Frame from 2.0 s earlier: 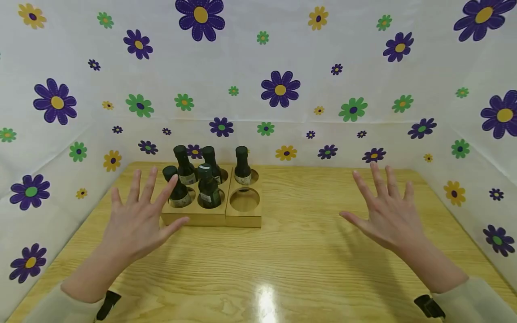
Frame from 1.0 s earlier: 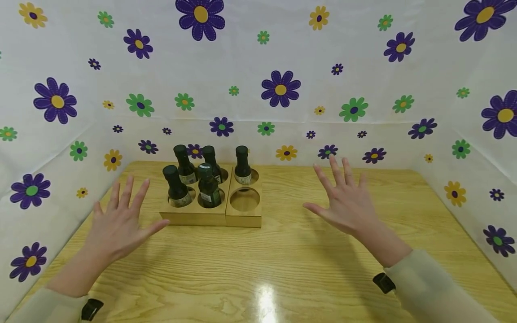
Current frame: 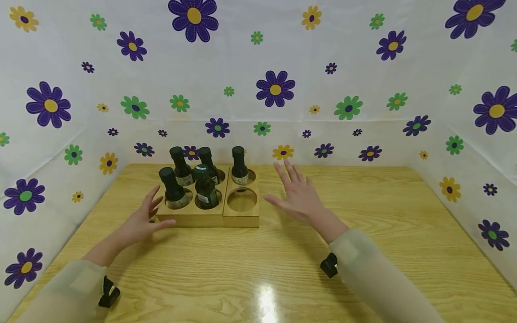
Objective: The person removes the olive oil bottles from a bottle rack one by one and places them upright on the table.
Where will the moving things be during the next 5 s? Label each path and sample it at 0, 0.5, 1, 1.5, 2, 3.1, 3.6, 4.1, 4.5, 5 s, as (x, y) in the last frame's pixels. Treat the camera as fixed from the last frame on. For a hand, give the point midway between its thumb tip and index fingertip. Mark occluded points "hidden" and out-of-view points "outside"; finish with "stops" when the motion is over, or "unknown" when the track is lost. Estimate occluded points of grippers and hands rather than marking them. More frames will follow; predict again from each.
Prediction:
dark green long-neck oil bottle: (239, 168) (239, 168) (239, 168) (240, 167) (239, 166) (247, 149) (258, 147) (281, 148) (286, 159) (288, 165)
right hand: (270, 177) (253, 161) (244, 163) (241, 167) (240, 169) (247, 151) (258, 149) (280, 149) (285, 159) (287, 165)

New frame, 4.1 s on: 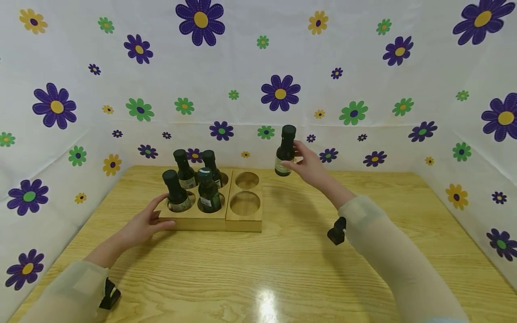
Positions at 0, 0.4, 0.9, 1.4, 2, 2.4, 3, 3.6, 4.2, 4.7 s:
dark green long-neck oil bottle: (285, 152) (291, 162) (292, 169) stops
right hand: (284, 153) (289, 162) (291, 168) (290, 170) (299, 158) (276, 167) (228, 186) (214, 186) stops

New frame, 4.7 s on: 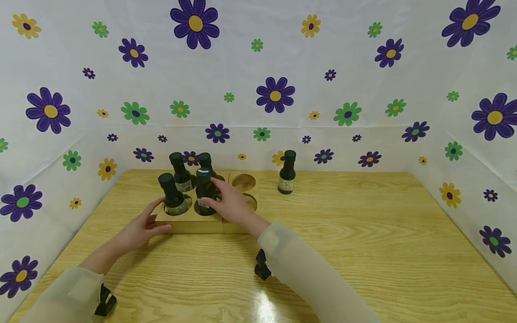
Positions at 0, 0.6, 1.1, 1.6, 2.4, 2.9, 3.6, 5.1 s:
square green oil bottle with white-marked cap: (206, 191) (213, 176) (243, 172) (278, 173) (314, 171) (315, 170) (309, 174) (306, 174)
right hand: (209, 187) (216, 172) (244, 169) (278, 170) (314, 168) (317, 165) (313, 168) (232, 164)

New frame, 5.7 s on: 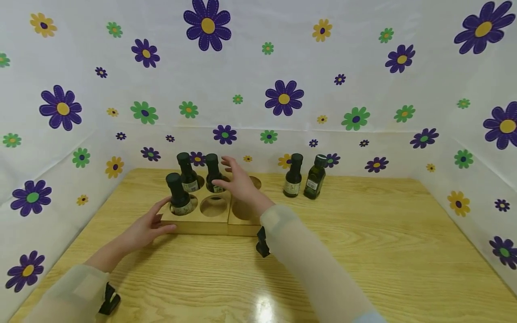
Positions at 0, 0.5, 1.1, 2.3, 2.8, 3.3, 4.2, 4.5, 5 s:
dark green long-neck oil bottle: (214, 175) (215, 175) (215, 178) (226, 165) (253, 169) (293, 175) (341, 189) (345, 183) (342, 177)
right hand: (221, 168) (215, 172) (216, 176) (229, 163) (254, 168) (293, 174) (339, 186) (344, 181) (342, 174)

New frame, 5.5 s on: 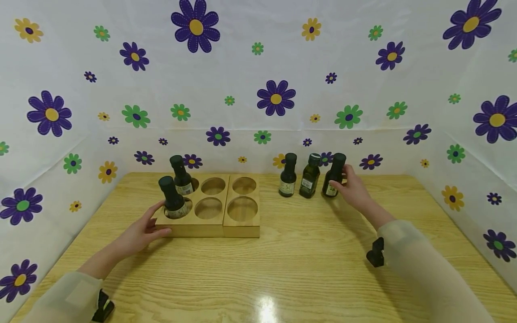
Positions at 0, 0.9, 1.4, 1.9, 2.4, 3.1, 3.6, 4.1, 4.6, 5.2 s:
dark green long-neck oil bottle: (174, 198) (174, 198) (174, 198) (174, 198) (174, 198) (174, 198) (173, 197) (174, 197) (176, 193) (199, 178)
right hand: (333, 173) (333, 171) (337, 159) (265, 171) (205, 190) (182, 195) (178, 198) (179, 198) (181, 191) (203, 177)

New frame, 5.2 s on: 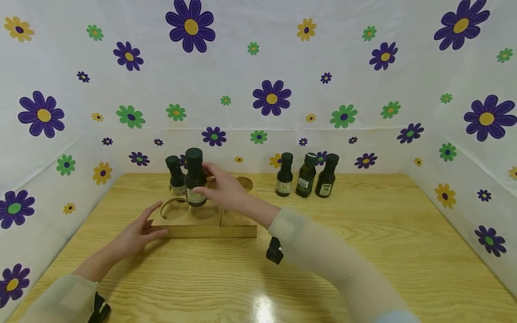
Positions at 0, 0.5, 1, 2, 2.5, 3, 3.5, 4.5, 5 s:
dark green long-neck oil bottle: (195, 179) (246, 175) (283, 180) (296, 189) stops
right hand: (199, 178) (247, 175) (283, 179) (298, 189) (298, 190) (303, 170) (280, 160) (210, 173) (194, 173)

